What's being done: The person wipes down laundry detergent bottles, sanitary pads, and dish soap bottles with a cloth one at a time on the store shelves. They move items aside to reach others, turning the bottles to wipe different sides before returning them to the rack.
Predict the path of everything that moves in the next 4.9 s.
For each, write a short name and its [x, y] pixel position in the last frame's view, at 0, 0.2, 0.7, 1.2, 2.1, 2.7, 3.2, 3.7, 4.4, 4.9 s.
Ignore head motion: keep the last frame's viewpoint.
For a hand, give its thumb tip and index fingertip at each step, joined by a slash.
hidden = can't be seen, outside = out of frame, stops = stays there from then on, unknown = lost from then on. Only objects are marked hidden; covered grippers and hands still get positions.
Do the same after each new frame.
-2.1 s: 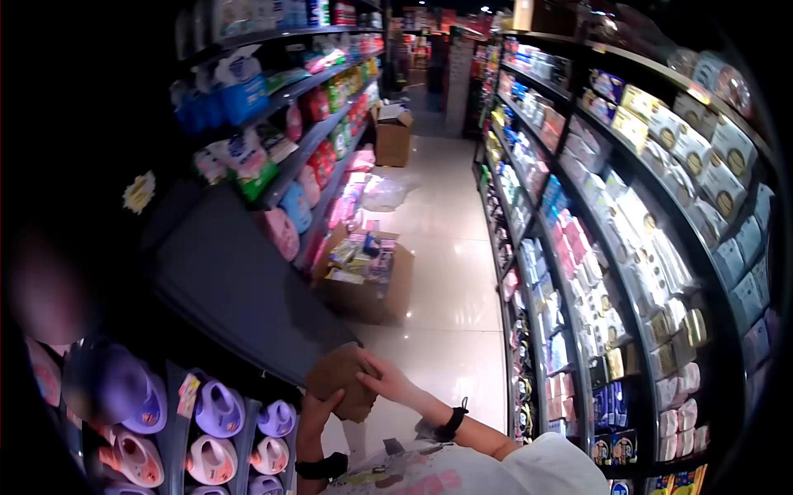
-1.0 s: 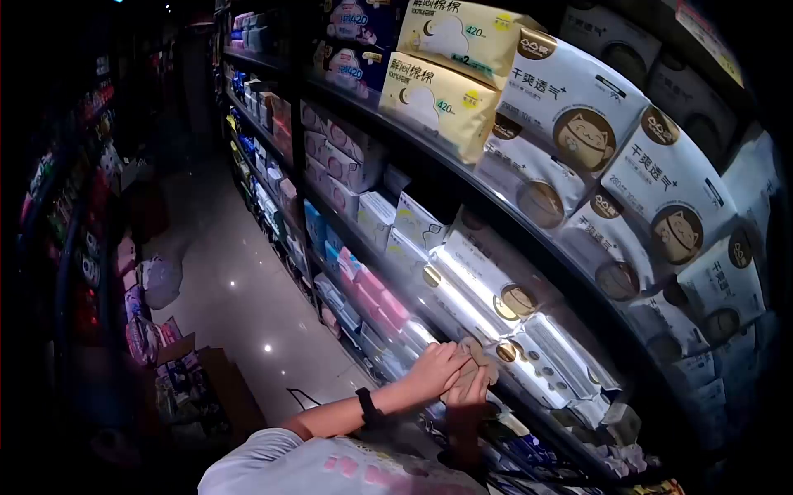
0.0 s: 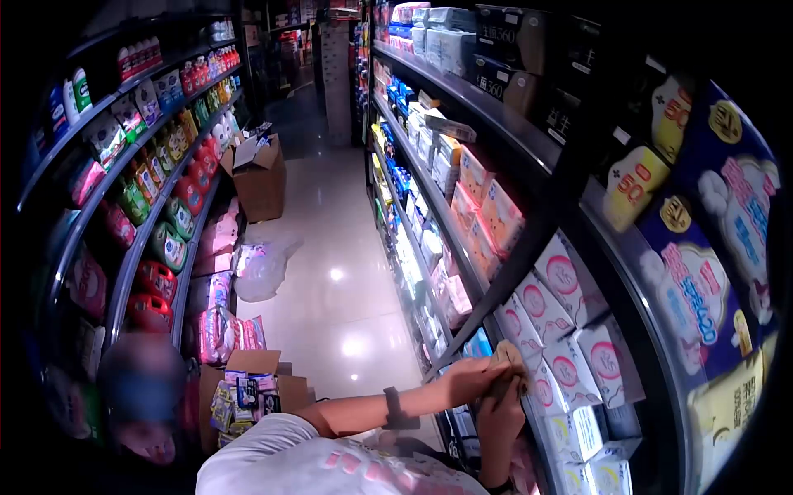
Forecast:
brown cleaning cloth: [508, 365] [492, 327] [422, 267] [301, 155] [376, 103] [374, 100] [373, 105] [371, 67] [375, 69] [361, 70]
left hand: [493, 379]/[510, 361] [474, 340]/[488, 322] [401, 268]/[404, 255] [296, 168]/[295, 152] [367, 111]/[374, 102] [365, 104]/[374, 98] [363, 109]/[374, 101] [372, 65]/[378, 58] [373, 64]/[379, 58] [356, 69]/[359, 63]
right hand: [493, 393]/[519, 370] [478, 352]/[498, 334] [412, 291]/[428, 272] [307, 162]/[302, 150] [367, 110]/[378, 102] [370, 104]/[377, 100] [370, 109]/[377, 104] [369, 70]/[372, 63] [375, 77]/[377, 68] [360, 79]/[360, 70]

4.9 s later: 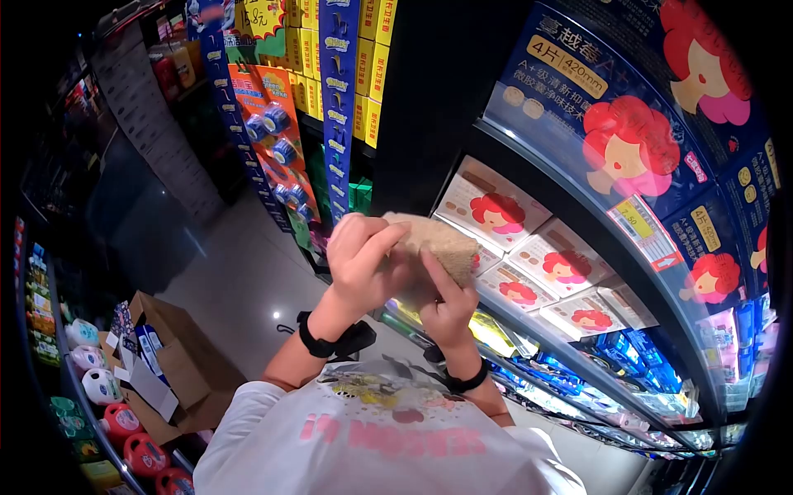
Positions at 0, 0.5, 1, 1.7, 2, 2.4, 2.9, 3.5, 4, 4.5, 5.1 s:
brown cleaning cloth: [430, 252] [532, 190] [486, 156] [407, 174] [374, 205] [334, 199] [331, 191] [326, 222] [348, 268] [457, 350] [581, 422]
long blue hanging display strip: [337, 118] [337, 118] [337, 118] [337, 118] [337, 118] [352, 106] [336, 121] [353, 108] [347, 120] [347, 120] hidden
left hand: [388, 241]/[404, 217] [478, 193]/[515, 146] [453, 168]/[475, 124] [391, 199]/[396, 148] [360, 223]/[359, 181] [322, 190]/[320, 167] [304, 190]/[327, 185] [299, 214]/[320, 206] [311, 255]/[326, 239] [432, 345]/[412, 325] [571, 422]/[584, 415]
right hand: [426, 275]/[419, 247] [508, 216]/[573, 173] [457, 170]/[508, 122] [390, 206]/[411, 165] [364, 227]/[379, 191] [334, 216]/[328, 184] [334, 194]/[339, 162] [336, 227]/[344, 197] [357, 285]/[359, 252] [458, 363]/[465, 336] [582, 426]/[601, 415]

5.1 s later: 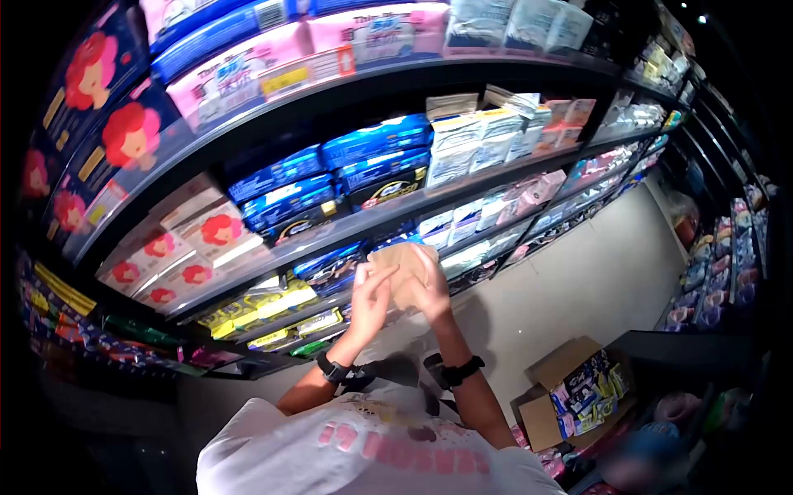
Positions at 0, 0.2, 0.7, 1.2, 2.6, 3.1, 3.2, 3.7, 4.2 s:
brown cleaning cloth: [400, 271] [446, 219] [526, 175] [577, 160] [650, 94] [657, 98] [658, 98] [667, 101] [668, 100]
left hand: [388, 283]/[392, 264] [440, 236]/[432, 206] [526, 196]/[523, 169] [580, 179]/[574, 154] [656, 100]/[643, 88] [656, 106]/[657, 94] [659, 105]/[656, 93] [667, 105]/[666, 99] [668, 106]/[669, 99]
right hand: [410, 272]/[415, 242] [450, 234]/[454, 203] [526, 189]/[524, 169] [581, 171]/[579, 154] [649, 103]/[651, 89] [659, 104]/[659, 94] [660, 104]/[660, 94] [667, 105]/[667, 96] [667, 105]/[668, 96]

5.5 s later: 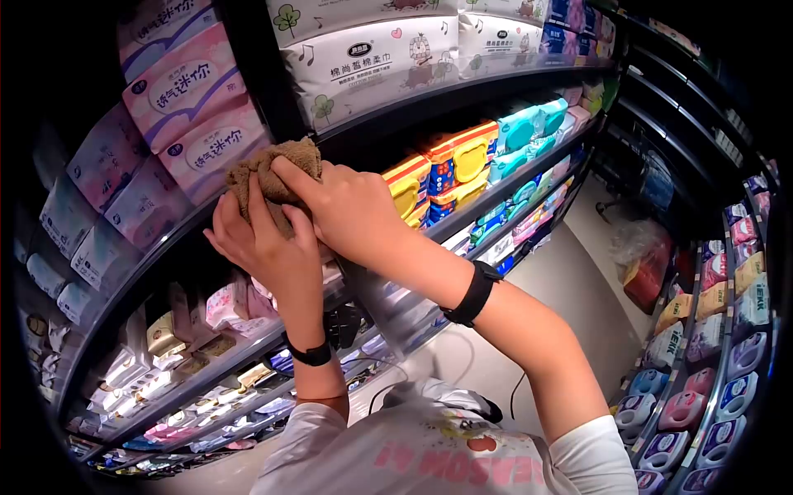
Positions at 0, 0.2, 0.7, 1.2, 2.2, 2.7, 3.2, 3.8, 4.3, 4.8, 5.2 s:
brown cleaning cloth: [276, 176] [278, 175] [500, 259] [665, 307] [715, 343] [727, 389] [717, 418] hidden hidden hidden hidden
left hand: [285, 202]/[256, 172] [282, 204]/[258, 174] [491, 261]/[501, 239] [660, 304]/[670, 299] [712, 335]/[718, 339] [727, 378]/[733, 383] unknown
right hand: [297, 203]/[283, 156] [295, 203]/[286, 160] [509, 280]/[511, 244] [665, 326]/[668, 316] [710, 351]/[716, 348] [718, 391]/[724, 397] [717, 419]/[721, 423] unknown

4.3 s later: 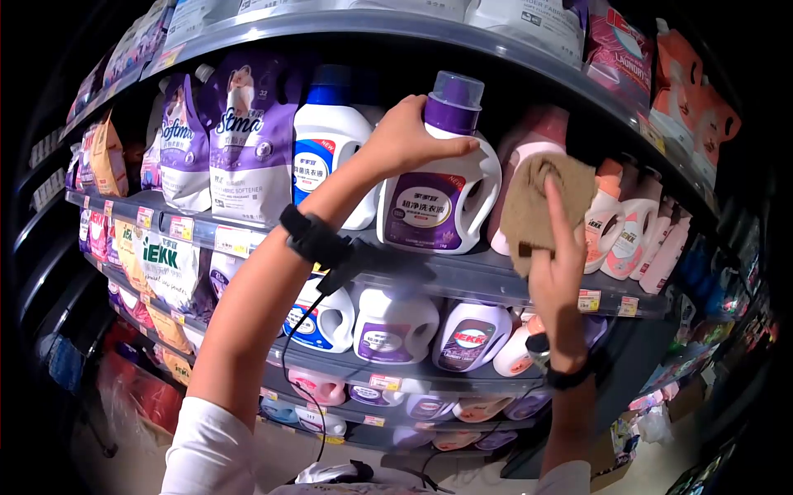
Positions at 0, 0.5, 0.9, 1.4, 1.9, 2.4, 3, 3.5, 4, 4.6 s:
brown cleaning cloth: [545, 204] [490, 97] [488, 77] [500, 235] [464, 165] [428, 232] [324, 71] [375, 103] [340, 180] outside
white detergent bottle with purple cap: [437, 179] [446, 186] [440, 184] [433, 180] [429, 179] [449, 168] [440, 172] stops
white detergent bottle with blue cap: [332, 155] [332, 155] [332, 155] [332, 155] [332, 155] [332, 155] [336, 173] [334, 166] [345, 141] [334, 163]
left hand: [474, 147]/[442, 119] [473, 193]/[457, 128] [460, 182]/[450, 139] [450, 137]/[439, 123] [456, 128]/[439, 118] [446, 141]/[422, 115] [335, 106]/[317, 93] [327, 115]/[306, 86] [312, 107]/[313, 94] outside
right hand: [546, 239]/[543, 173] [523, 93]/[472, 82] [517, 74]/[461, 61] [479, 187]/[467, 187] [438, 205]/[456, 153] [420, 260]/[420, 246] [320, 73]/[334, 74] [372, 61]/[381, 80] [336, 200]/[335, 191] outside

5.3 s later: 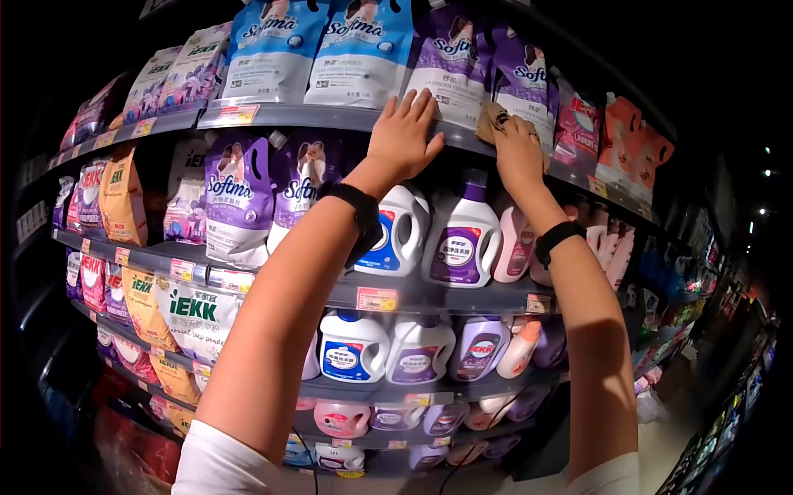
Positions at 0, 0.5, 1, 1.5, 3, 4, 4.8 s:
brown cleaning cloth: [499, 125] [517, 141] [607, 178] [640, 201] [300, 113] [322, 392] [379, 399]
left hand: [441, 131]/[431, 93] [492, 172]/[519, 131] [601, 201]/[619, 181] [637, 222]/[651, 210] [262, 125]/[264, 113] [323, 411]/[322, 386] [374, 410]/[379, 394]
right hand: [498, 139]/[495, 131] [492, 156]/[488, 149] [598, 192]/[598, 181] [634, 217]/[636, 206] [283, 125]/[282, 118] [329, 404]/[323, 392] [376, 417]/[374, 413]

